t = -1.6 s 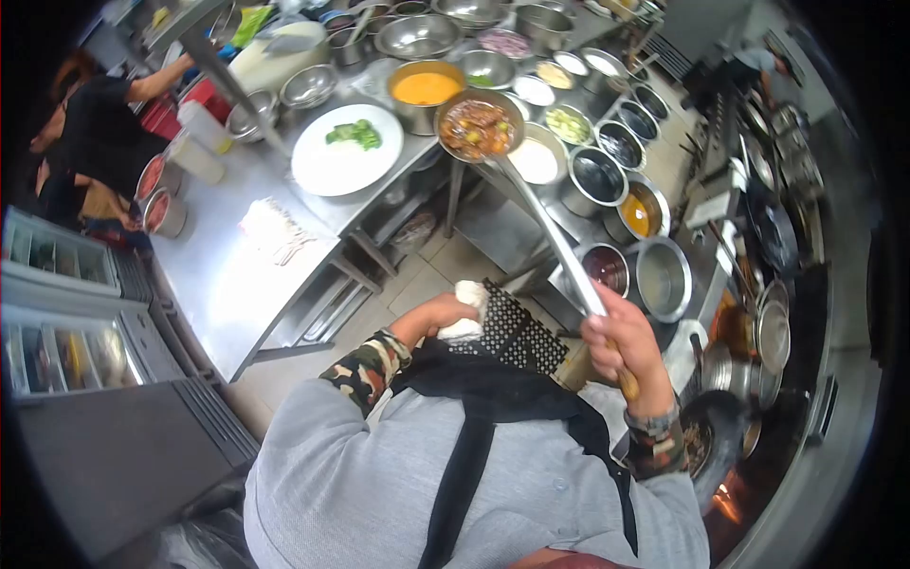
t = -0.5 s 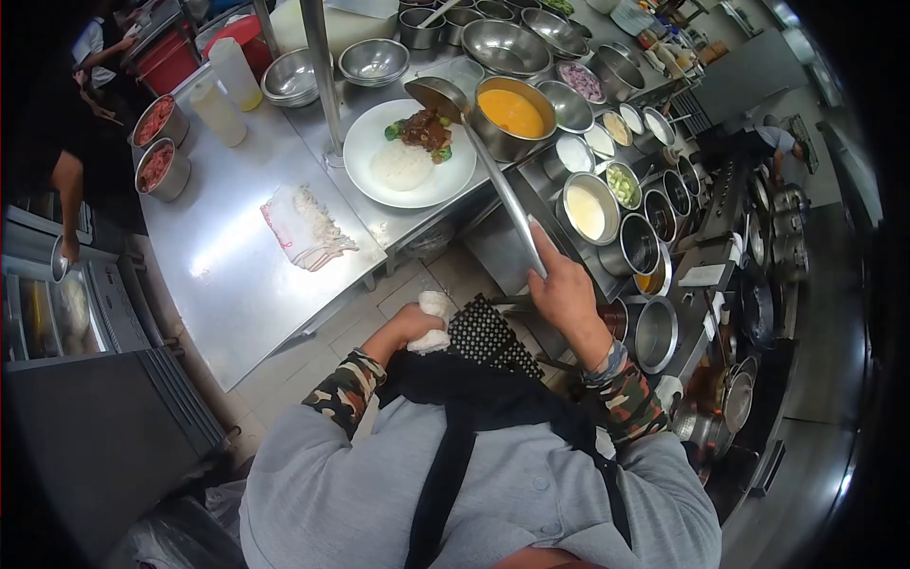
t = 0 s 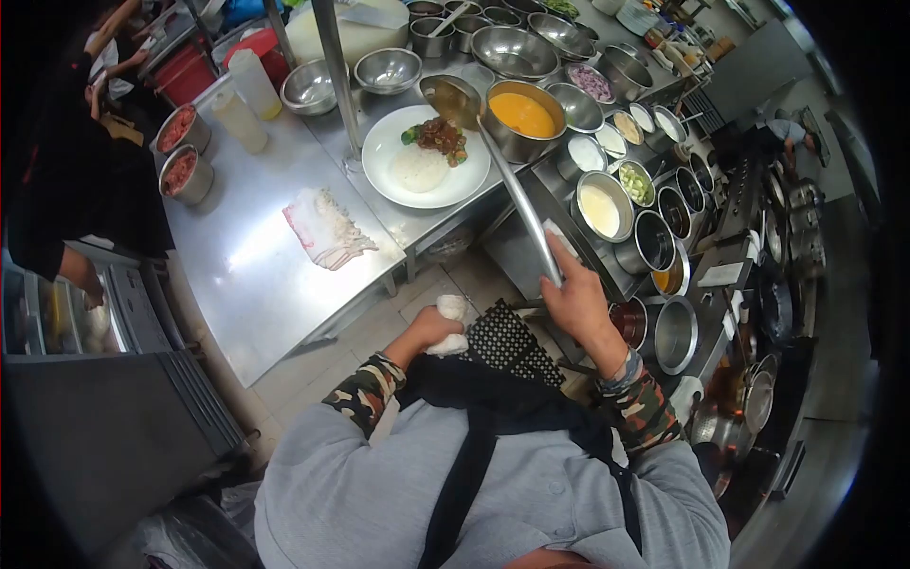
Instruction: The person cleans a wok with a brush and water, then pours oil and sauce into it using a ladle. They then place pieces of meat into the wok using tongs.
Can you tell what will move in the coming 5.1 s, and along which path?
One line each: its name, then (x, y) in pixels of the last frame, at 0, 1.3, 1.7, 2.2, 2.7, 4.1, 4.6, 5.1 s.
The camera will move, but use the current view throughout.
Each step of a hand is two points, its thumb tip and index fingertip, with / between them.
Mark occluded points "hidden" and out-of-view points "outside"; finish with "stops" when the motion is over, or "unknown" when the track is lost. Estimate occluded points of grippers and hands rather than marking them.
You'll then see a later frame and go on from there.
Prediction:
long steel ladle with wooden grip: (495, 154) (671, 559) (718, 500) (724, 494) (744, 459) (689, 513) (708, 490) (704, 496)
white cloth: (449, 324) (660, 500) (663, 497) (705, 457) (699, 444) (695, 506) (717, 473) (726, 477)
bamboo wok brush: hidden (611, 535) (611, 535) (611, 535) (611, 535) (616, 537) (696, 517) (694, 516)
left hand: (462, 328)/(454, 322) (668, 503)/(662, 510) (669, 504)/(655, 507) (708, 459)/(702, 470) (705, 445)/(697, 458) (701, 503)/(696, 515) (721, 472)/(716, 485) (731, 474)/(726, 489)
right hand: (548, 276)/(557, 227) outside (714, 504)/(715, 505) (738, 493)/(737, 498) (737, 465)/(736, 467) (608, 524)/(598, 540) (692, 533)/(684, 534) (687, 531)/(684, 533)

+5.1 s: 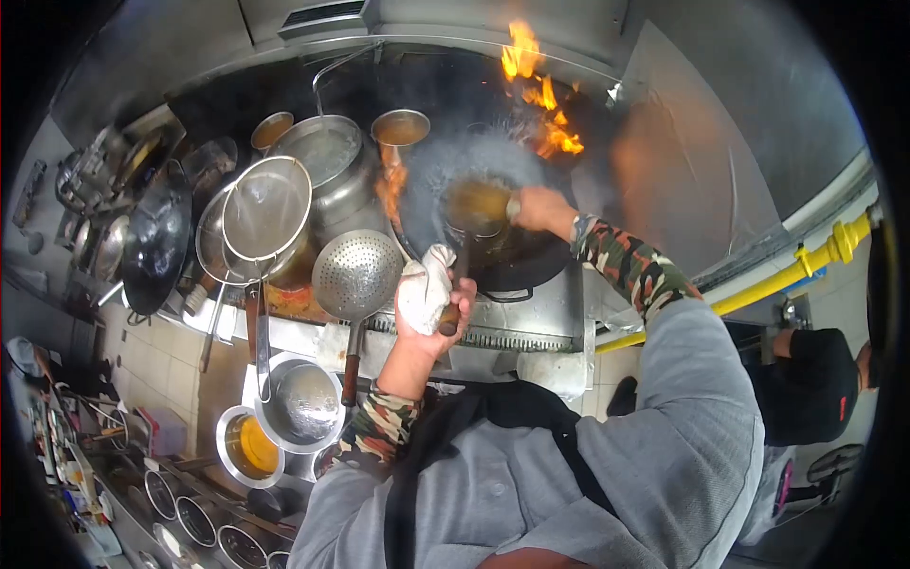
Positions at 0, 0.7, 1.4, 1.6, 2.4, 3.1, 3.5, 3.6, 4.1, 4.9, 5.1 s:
long steel ladle with wooden grip: (464, 253) (436, 271) (360, 275) (360, 276) (358, 286) stops
white cloth: (425, 289) (395, 357) (385, 352) (384, 350) (480, 304) (486, 299) (484, 296) (488, 298) (485, 296) stops
bamboo wok brush: (488, 203) (530, 209) (507, 243) (469, 185) (556, 224) (506, 197) (523, 213) (495, 185) (501, 198) (474, 193) (506, 216)
left hand: (413, 269)/(447, 271) (409, 358)/(404, 348) (394, 348)/(385, 346) (397, 351)/(385, 346) (483, 285)/(497, 288) (484, 283)/(487, 291) (485, 283)/(490, 293) stops
right hand: (522, 211)/(525, 207) (577, 214)/(578, 209) (533, 224)/(531, 219) (488, 204)/(495, 204) (587, 239)/(582, 228) (523, 200)/(524, 189) (537, 204)/(536, 193) (513, 188)/(518, 182) (527, 203)/(531, 194) (498, 206)/(490, 193) (534, 208)/(528, 200)

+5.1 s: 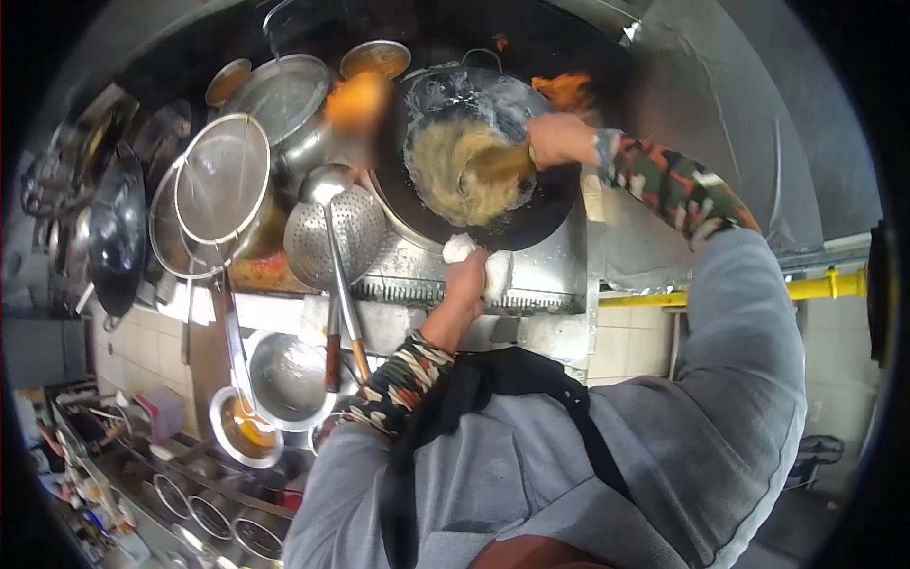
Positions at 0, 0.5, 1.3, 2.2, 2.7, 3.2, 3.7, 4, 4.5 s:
long steel ladle with wooden grip: (336, 249) (336, 249) (336, 249) (336, 249) (336, 249) (336, 249) (339, 227) (373, 151) (336, 120)
white cloth: (476, 262) (472, 262) (394, 285) (387, 285) (470, 258) (359, 352) (335, 356) (326, 359) (321, 373)
black two-handled wok: (483, 159) (478, 157) (460, 176) (458, 176) (481, 159) (472, 157) stops
bamboo wok brush: (505, 162) (478, 107) (581, 146) (604, 198) (563, 262) stops
left hand: (484, 252)/(490, 259) (474, 247)/(480, 252) (404, 276)/(400, 268) (398, 283)/(394, 267) (473, 247)/(474, 252) (359, 348)/(377, 317) (325, 368)/(352, 318) (329, 375)/(336, 306) (317, 385)/(330, 332)
right hand: (540, 158)/(533, 147) (505, 130)/(509, 124) (619, 189)/(619, 165) (614, 256)/(624, 236) (471, 364)/(460, 351) (375, 351)/(372, 355) (351, 328)/(347, 333) (398, 259)/(403, 260) (312, 144)/(317, 148)

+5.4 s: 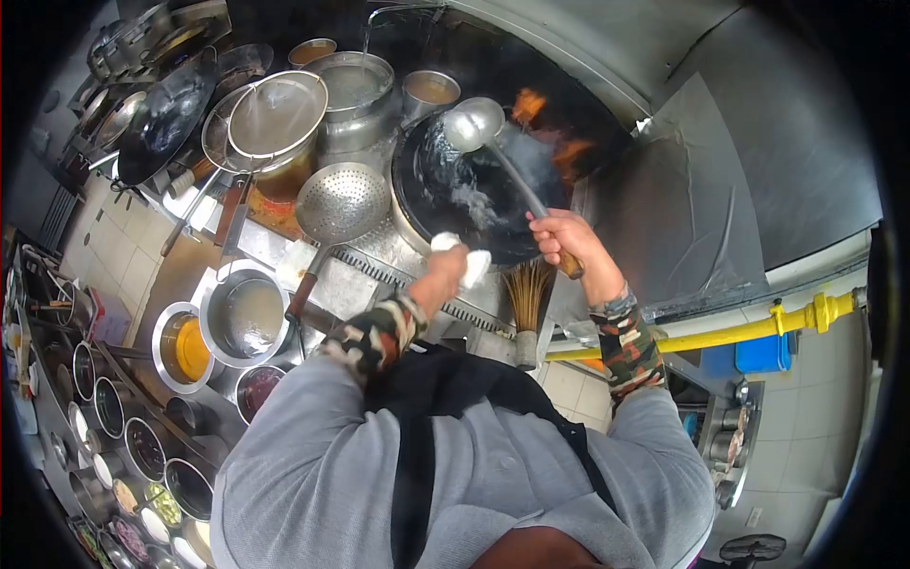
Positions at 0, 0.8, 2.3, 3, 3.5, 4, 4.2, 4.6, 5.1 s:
long steel ladle with wooden grip: (508, 171) (353, 213) (336, 210) stops
white cloth: (461, 257) (310, 349) (457, 255) (461, 258) (458, 256) (451, 256) (451, 256) (449, 254) (440, 260)
bamboo wok brush: (526, 309) (526, 309) (456, 150) (522, 214) (525, 216) (483, 223) (439, 155) (497, 166) (497, 148)
left hand: (465, 246)/(461, 255) (307, 340)/(329, 336) (455, 247)/(453, 257) (461, 250)/(462, 261) (461, 244)/(462, 256) (457, 245)/(460, 257) (453, 245)/(453, 255) (455, 242)/(457, 250) (445, 250)/(455, 254)
right hand: (534, 223)/(537, 220) (347, 265)/(355, 265) (468, 174)/(476, 159) (553, 228)/(546, 211) (556, 226)/(550, 215) (525, 246)/(512, 219) (469, 183)/(466, 164) (520, 181)/(516, 167) (516, 173)/(512, 156)

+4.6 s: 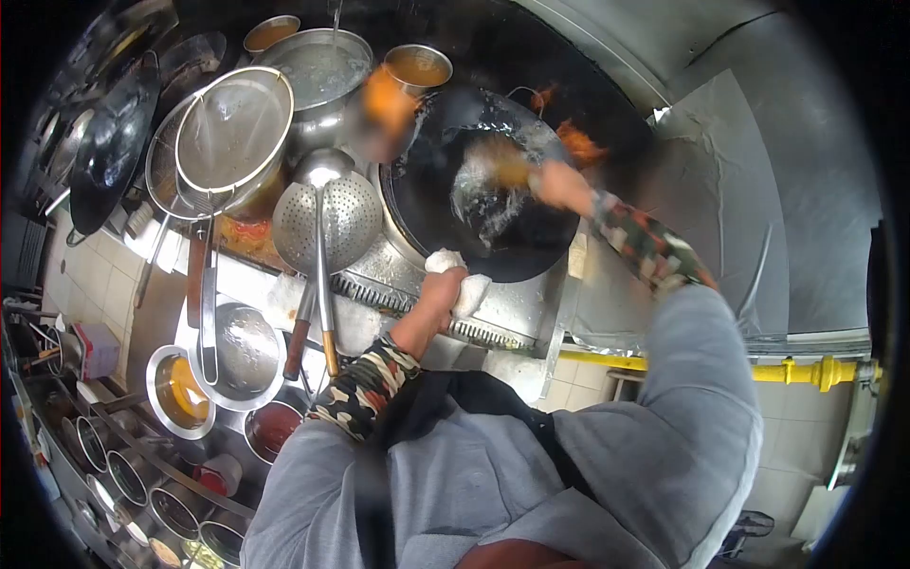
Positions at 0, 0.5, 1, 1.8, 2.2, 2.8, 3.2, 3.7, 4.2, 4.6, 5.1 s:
white cloth: (458, 279) (439, 282) (438, 279) (436, 279) (399, 270) (362, 257) (422, 278) (382, 263) (411, 264) (422, 272) (356, 296)
black two-handled wok: (483, 186) (486, 185) (486, 185) (488, 185) (477, 185) (488, 198) (560, 211) (534, 193) (488, 192) stops
bamboo wok brush: (505, 166) (506, 144) (479, 238) (508, 229) (475, 267) (613, 227) (593, 245) (469, 296) (627, 98) (502, 237) (536, 187)
left hand: (464, 266)/(465, 272) (451, 270)/(462, 273) (457, 265)/(462, 267) (454, 267)/(462, 269) (434, 267)/(428, 268) (414, 275)/(406, 265) (495, 316)/(491, 281) (455, 300)/(447, 271) (442, 263)/(435, 265) (448, 265)/(443, 262) (389, 286)/(393, 290)
right hand: (534, 187)/(527, 168) (528, 176)/(523, 154) (538, 264)/(512, 236) (551, 237)/(531, 221) (528, 311)/(510, 275) (629, 272)/(633, 250) (594, 282)/(600, 268) (502, 373)/(520, 323) (627, 138)/(646, 123) (530, 264)/(524, 246) (557, 220)/(559, 218)

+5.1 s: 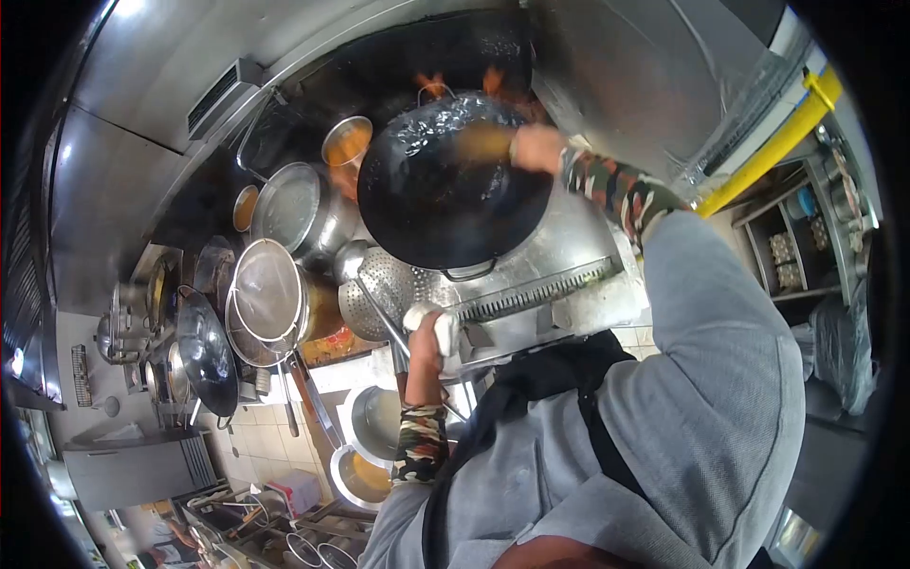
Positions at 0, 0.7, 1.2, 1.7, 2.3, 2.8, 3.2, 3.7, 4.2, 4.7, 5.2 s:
long steel ladle with wooden grip: (373, 303) (373, 303) (373, 303) (373, 303) (364, 257) (296, 155) (350, 238) (356, 246) (361, 253) (362, 275) (380, 306)
white cloth: (434, 329) (437, 352) stops
bamboo wok brush: (489, 144) (586, 244) (586, 244) (586, 244) (586, 244) hidden hidden hidden hidden hidden hidden
left hand: (435, 309)/(443, 310) (458, 359)/(421, 343) (503, 476)/(475, 473) (515, 526)/(496, 524) (517, 527)/(506, 525) (513, 516)/(502, 518) (544, 519)/(534, 520) (565, 537)/(558, 540) (570, 539)/(562, 542) (600, 527)/(597, 529) (641, 495)/(645, 493)
right hand: (518, 156)/(521, 151) (595, 313)/(582, 291) (576, 364)/(572, 348) (444, 409)/(445, 401) (381, 331)/(390, 337) (299, 195)/(310, 198) (364, 302)/(377, 307) (247, 185)/(255, 187) (382, 333)/(395, 339) (385, 354)/(393, 350) (404, 401)/(412, 387)

